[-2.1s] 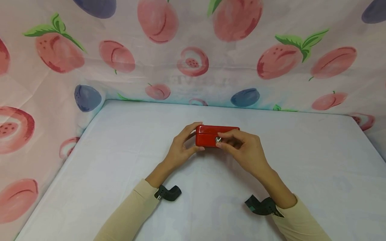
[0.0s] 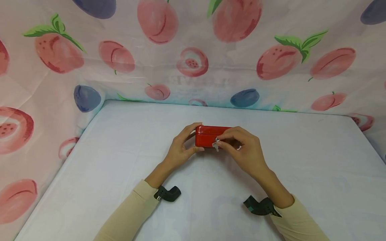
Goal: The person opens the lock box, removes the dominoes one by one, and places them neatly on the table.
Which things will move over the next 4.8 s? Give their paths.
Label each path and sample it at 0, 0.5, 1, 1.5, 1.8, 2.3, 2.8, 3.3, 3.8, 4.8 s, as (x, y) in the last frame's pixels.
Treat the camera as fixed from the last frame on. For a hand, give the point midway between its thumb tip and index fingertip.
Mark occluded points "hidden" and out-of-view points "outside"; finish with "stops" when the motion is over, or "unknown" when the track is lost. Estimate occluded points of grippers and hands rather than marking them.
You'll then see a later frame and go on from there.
right hand: (219, 142) (218, 143) (218, 142) (218, 143) (219, 145) (220, 146) (221, 141) (221, 140) (226, 137) (229, 141)

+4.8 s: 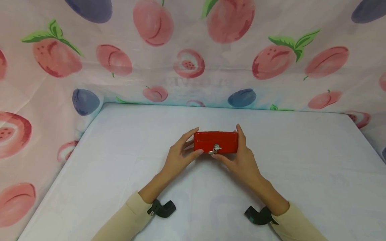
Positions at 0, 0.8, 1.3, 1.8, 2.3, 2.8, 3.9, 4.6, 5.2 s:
small silver keys on a ring: (215, 149) (216, 153) (215, 154) (211, 152) (212, 160) (211, 163) (211, 167) stops
left hand: (200, 141) (208, 144) (208, 144) (203, 143) (202, 146) (202, 148) (201, 148) (200, 149) (200, 145)
right hand: (227, 141) (226, 145) (225, 146) (225, 145) (225, 145) (225, 146) (225, 150) (227, 152) (232, 145)

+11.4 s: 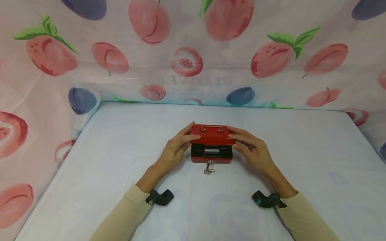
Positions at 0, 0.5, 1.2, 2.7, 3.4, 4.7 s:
left hand: (196, 140) (195, 138) (196, 137) (195, 129) (195, 126) (196, 116)
right hand: (232, 142) (232, 140) (234, 140) (235, 132) (235, 129) (235, 120)

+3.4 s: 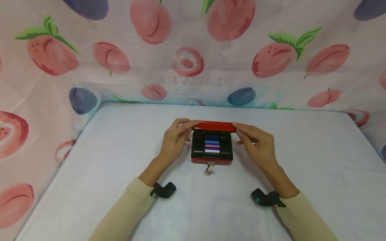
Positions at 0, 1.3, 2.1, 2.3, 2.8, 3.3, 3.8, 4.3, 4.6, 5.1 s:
left hand: (196, 126) (197, 116) (195, 114) (195, 114) (195, 114) (194, 114) (195, 114) (197, 116) (197, 117) (196, 128)
right hand: (236, 129) (237, 120) stops

